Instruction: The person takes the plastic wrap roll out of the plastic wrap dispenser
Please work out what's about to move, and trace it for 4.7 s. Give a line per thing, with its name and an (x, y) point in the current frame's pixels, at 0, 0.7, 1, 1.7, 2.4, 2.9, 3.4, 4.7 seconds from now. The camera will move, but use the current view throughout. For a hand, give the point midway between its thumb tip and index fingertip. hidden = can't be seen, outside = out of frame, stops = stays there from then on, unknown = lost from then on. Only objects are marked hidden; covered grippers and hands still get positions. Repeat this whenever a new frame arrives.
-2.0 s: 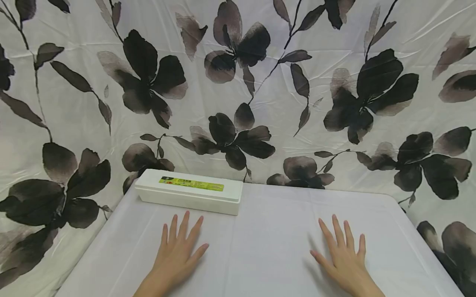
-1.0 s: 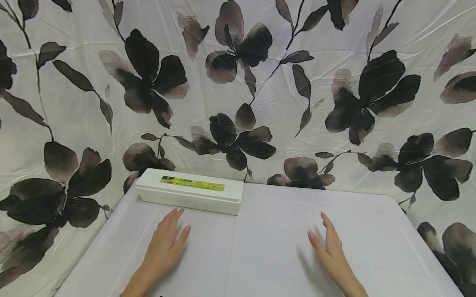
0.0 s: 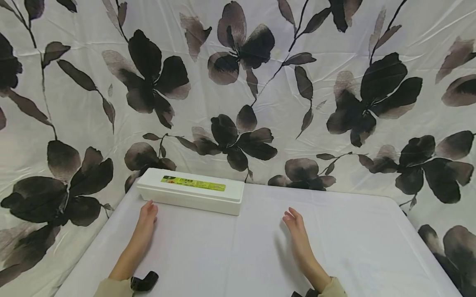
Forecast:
white plastic wrap dispenser box: (190, 198) (190, 198) (190, 198) (190, 199) (191, 203) (196, 208) (203, 212) (237, 229)
white dispenser lid with green label: (193, 183) (193, 183) (193, 183) (192, 185) (193, 189) (199, 194) (205, 198) (239, 214)
left hand: (147, 202) (126, 194) (126, 190) (131, 189) (129, 197) (133, 201) (140, 202) (172, 220)
right hand: (279, 211) (263, 210) (255, 207) (238, 199) (239, 203) (245, 206) (252, 210) (290, 227)

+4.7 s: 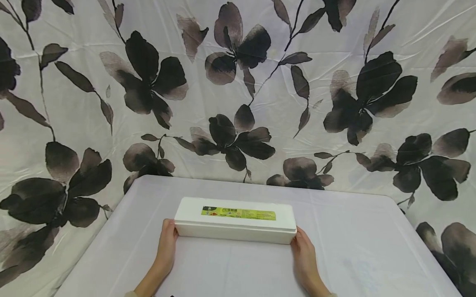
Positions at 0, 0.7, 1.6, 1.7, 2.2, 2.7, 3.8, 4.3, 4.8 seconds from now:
white plastic wrap dispenser box: (236, 229) (253, 239) (263, 244) stops
white dispenser lid with green label: (237, 214) (256, 223) (265, 228) stops
left hand: (171, 220) (185, 226) (191, 222) (192, 219) (207, 224) stops
right hand: (288, 226) (308, 234) (321, 236) (322, 234) (318, 221) (276, 204) (249, 231) stops

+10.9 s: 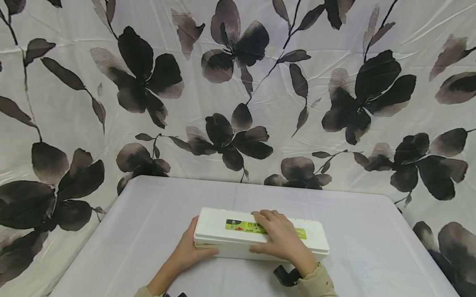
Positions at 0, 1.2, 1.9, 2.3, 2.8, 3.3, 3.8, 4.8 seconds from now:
white dispenser lid with green label: (264, 229) (267, 225) (274, 222) (282, 219) (298, 218) (317, 222) (332, 224) (356, 226)
right hand: (243, 228) (248, 225) (255, 221) (262, 218) (277, 215) (294, 217) (307, 218) (330, 219)

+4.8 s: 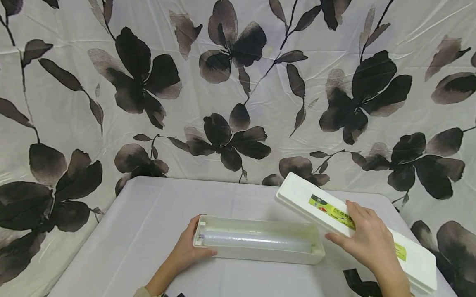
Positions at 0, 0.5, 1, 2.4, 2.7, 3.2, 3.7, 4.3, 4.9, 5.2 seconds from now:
white dispenser lid with green label: (353, 224) (360, 226) (366, 227) (378, 226) (380, 226) (388, 227) (397, 230) (402, 233) (405, 238) (406, 240)
right hand: (327, 218) (332, 217) (337, 217) (348, 217) (351, 219) (362, 217) (370, 220) (376, 223) (382, 230) (383, 234)

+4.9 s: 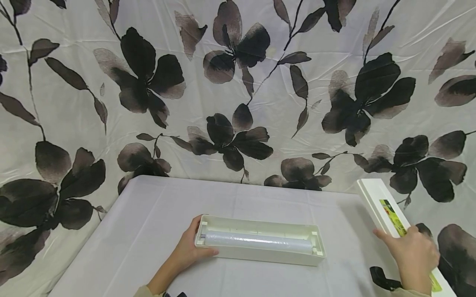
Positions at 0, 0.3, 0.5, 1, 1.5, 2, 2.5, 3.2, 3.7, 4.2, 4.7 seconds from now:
white dispenser lid with green label: (407, 239) (407, 242) (407, 243) (406, 247) (406, 251) stops
right hand: (384, 231) (384, 235) (384, 237) (385, 243) (385, 248) (382, 249) (386, 250) (387, 248) (384, 241) (374, 227) (363, 220)

